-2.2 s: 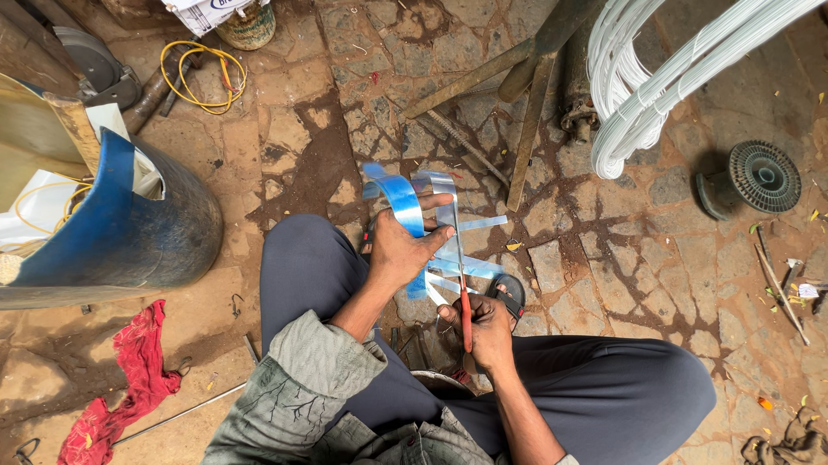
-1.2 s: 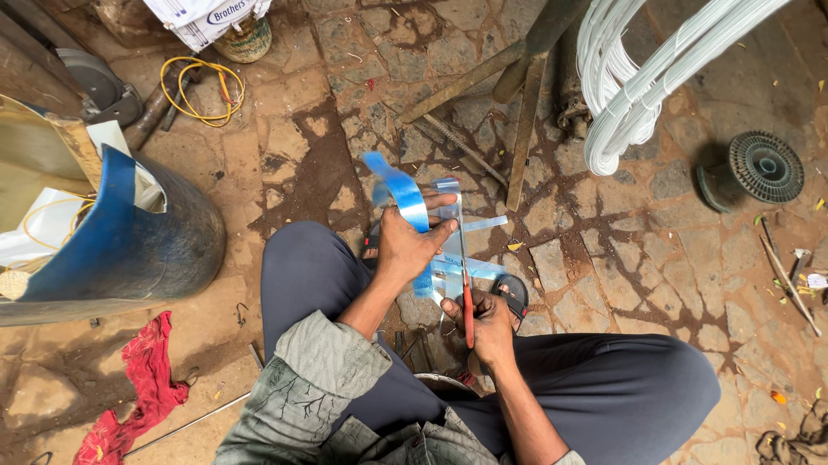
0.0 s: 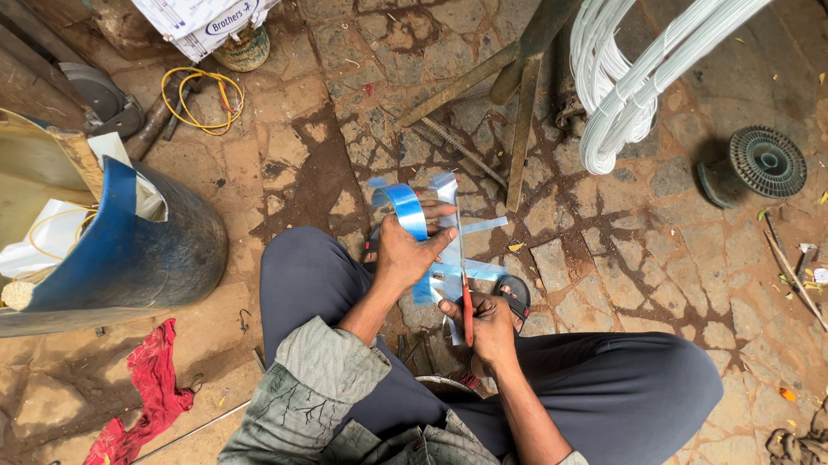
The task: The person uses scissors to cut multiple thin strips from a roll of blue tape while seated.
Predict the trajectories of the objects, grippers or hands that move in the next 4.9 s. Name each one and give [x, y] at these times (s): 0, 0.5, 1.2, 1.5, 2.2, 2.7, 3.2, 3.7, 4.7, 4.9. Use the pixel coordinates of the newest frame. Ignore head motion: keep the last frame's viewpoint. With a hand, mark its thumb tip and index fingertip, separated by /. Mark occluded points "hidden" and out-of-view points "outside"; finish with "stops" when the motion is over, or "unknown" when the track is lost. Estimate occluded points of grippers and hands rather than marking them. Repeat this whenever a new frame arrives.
red-handled scissors: [464, 282] [462, 285] [464, 284] [461, 284] [464, 284] [465, 286] [465, 286] [465, 284] [508, 263] [479, 260]
bunch of blue plastic strips: [409, 213] [403, 206] [410, 218] [401, 201] [408, 212] [409, 215] [409, 212] [410, 215] [379, 208] [365, 206]
translucent pale blue strip: [448, 222] [444, 235] [449, 241] [445, 246] [451, 266] [452, 279] [453, 284] [454, 287] [480, 265] [457, 269]
left hand: [452, 229]/[447, 206] [445, 222]/[442, 199] [450, 240]/[448, 215] [444, 221]/[440, 197] [449, 227]/[443, 205] [451, 234]/[448, 211] [449, 226]/[445, 200] [452, 238]/[452, 209] [419, 203]/[418, 196] [361, 184]/[390, 179]
right hand: [443, 305]/[459, 323] [441, 308]/[461, 325] [441, 306]/[461, 324] [440, 310]/[461, 328] [442, 310]/[461, 328] [443, 307]/[460, 326] [443, 307]/[463, 327] [442, 306]/[463, 327] [483, 262]/[486, 266] [470, 264]/[471, 266]

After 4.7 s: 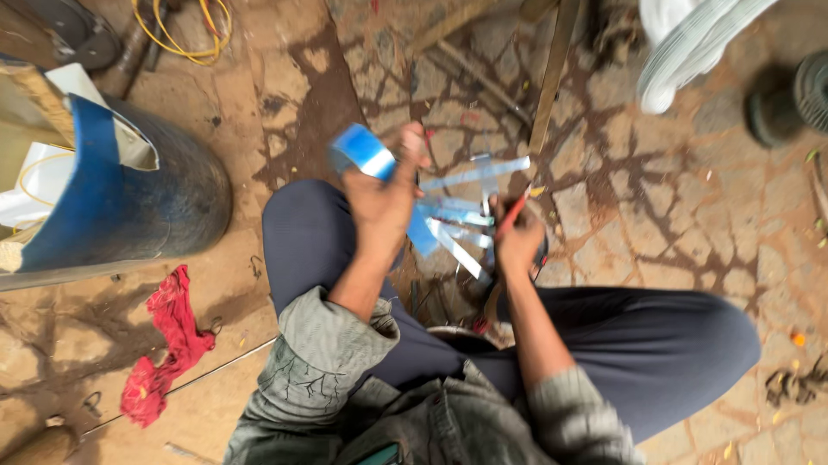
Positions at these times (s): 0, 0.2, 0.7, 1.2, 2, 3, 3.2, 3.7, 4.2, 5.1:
red-handled scissors: [520, 204] [485, 196] [444, 188] [460, 138] [484, 217] [460, 243] [458, 245] [462, 247] [465, 241] [469, 240]
bunch of blue plastic strips: [370, 155] [353, 154] [341, 138] [376, 146] [387, 149] [385, 155] [385, 156] [392, 159] [400, 165] [404, 168]
translucent pale blue strip: [489, 207] [462, 207] hidden hidden hidden hidden hidden hidden hidden hidden
translucent pale blue strip: hidden hidden [438, 204] [401, 119] [426, 148] [416, 136] [416, 135] [420, 138] [429, 140] [448, 144]
left hand: [419, 147]/[417, 136] [345, 127]/[382, 116] [316, 101]/[356, 91] [418, 145]/[424, 165] [433, 146]/[433, 132] [432, 178]/[430, 157] [432, 182]/[430, 159] [439, 189]/[437, 161] [449, 198]/[447, 155] [452, 191]/[450, 160]
right hand: [492, 204]/[495, 207] [476, 202]/[477, 204] [442, 201]/[442, 203] [436, 164]/[433, 163] [473, 228]/[460, 230] [438, 273]/[446, 273] [435, 274]/[445, 276] [438, 276]/[450, 280] [441, 270]/[457, 280] [445, 267]/[460, 277]

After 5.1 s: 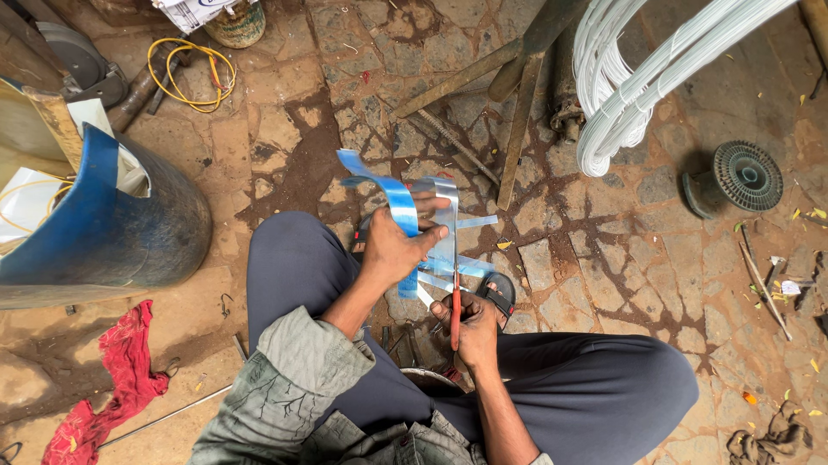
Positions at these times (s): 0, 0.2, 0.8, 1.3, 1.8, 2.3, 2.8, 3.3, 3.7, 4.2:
translucent pale blue strip: [442, 191] [443, 192] [444, 186] [451, 194] [457, 199] [449, 214] stops

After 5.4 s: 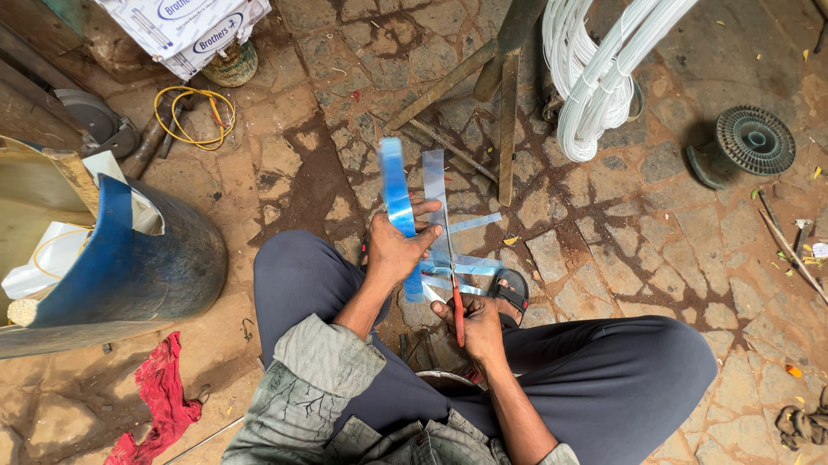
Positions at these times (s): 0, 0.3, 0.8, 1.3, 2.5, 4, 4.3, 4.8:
red-handled scissors: [455, 283] [459, 279] [457, 283] [458, 283] [485, 289] [440, 257] [451, 256] [464, 256]
bunch of blue plastic strips: [400, 209] [406, 222] [402, 214] [401, 209] [413, 230] [331, 176] [318, 174] [344, 197]
left hand: [438, 231]/[435, 207] [443, 239]/[441, 216] [438, 231]/[437, 208] [439, 226]/[435, 201] [450, 248]/[448, 226] [316, 156]/[353, 155] [316, 162]/[351, 158] [326, 177]/[364, 167]
right hand: [435, 307]/[454, 323] [438, 305]/[454, 321] [436, 308]/[453, 323] [439, 309]/[453, 325] [461, 287]/[471, 296] [437, 270]/[445, 264] [444, 271]/[445, 261] [460, 266]/[464, 266]

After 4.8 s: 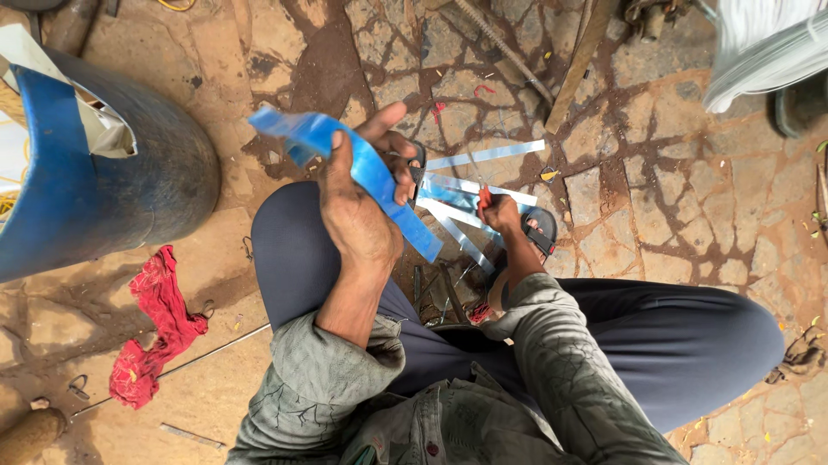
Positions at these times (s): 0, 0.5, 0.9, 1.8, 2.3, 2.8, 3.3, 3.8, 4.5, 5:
red-handled scissors: [481, 189] [504, 153] [582, 187] [586, 205] [488, 279] [486, 279] [491, 275] [494, 267] [495, 271] [491, 274]
bunch of blue plastic strips: [362, 165] [412, 156] [433, 174] [457, 204] [430, 188] [431, 191] [438, 199] [445, 206] [445, 198] [439, 174]
translucent pale blue strip: [459, 203] [450, 207] [484, 193] [501, 237] [486, 197] [482, 186] [487, 191] [496, 184] [496, 191] [495, 170]
left hand: [334, 132]/[395, 114] [450, 169]/[457, 163] [477, 217]/[444, 220] [496, 244]/[493, 217] [483, 211]/[484, 182] [483, 218]/[485, 189] [489, 225]/[490, 196] [493, 234]/[496, 206] [493, 227]/[497, 199] [488, 207]/[489, 179]
right hand: [474, 200]/[479, 200] [478, 171]/[478, 171] [520, 193]/[529, 180] [527, 220]/[530, 213] [463, 313]/[467, 312] [458, 309]/[474, 319] [462, 303]/[480, 318] [464, 292]/[485, 312] [464, 298]/[477, 314] [462, 299]/[479, 316]

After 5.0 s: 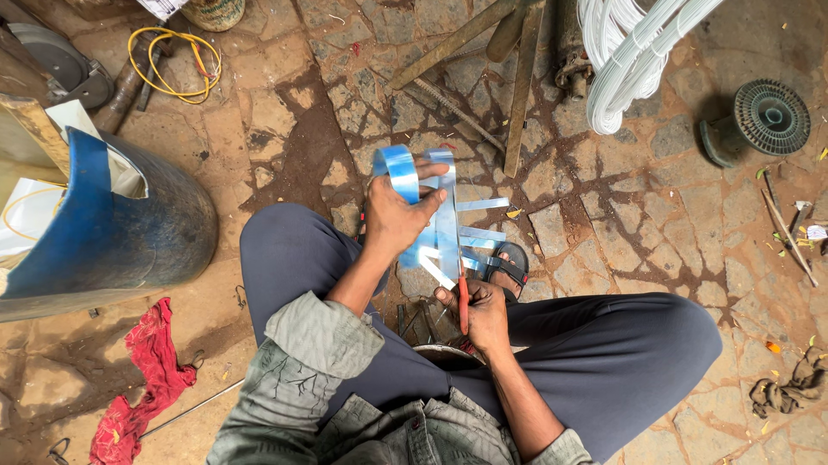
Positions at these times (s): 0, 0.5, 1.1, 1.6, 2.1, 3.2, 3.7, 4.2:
bunch of blue plastic strips: [402, 176] [409, 196] [405, 180] [410, 198] [406, 184] [408, 196] [405, 194] [402, 184]
translucent pale blue strip: [442, 168] [449, 190] [448, 186] [453, 198] [446, 209] [449, 239] [450, 266] [449, 276]
left hand: [443, 199]/[440, 176] [448, 215]/[447, 192] [446, 204]/[443, 180] [449, 218]/[449, 194] [447, 207]/[445, 185] [449, 217]/[449, 189] [445, 210]/[443, 184] [448, 204]/[444, 178]
right hand: [439, 294]/[457, 311] [440, 291]/[454, 306] [440, 293]/[449, 305] [441, 287]/[446, 297] [438, 292]/[444, 303] [440, 291]/[455, 310] [440, 294]/[443, 303] [440, 298]/[448, 309]

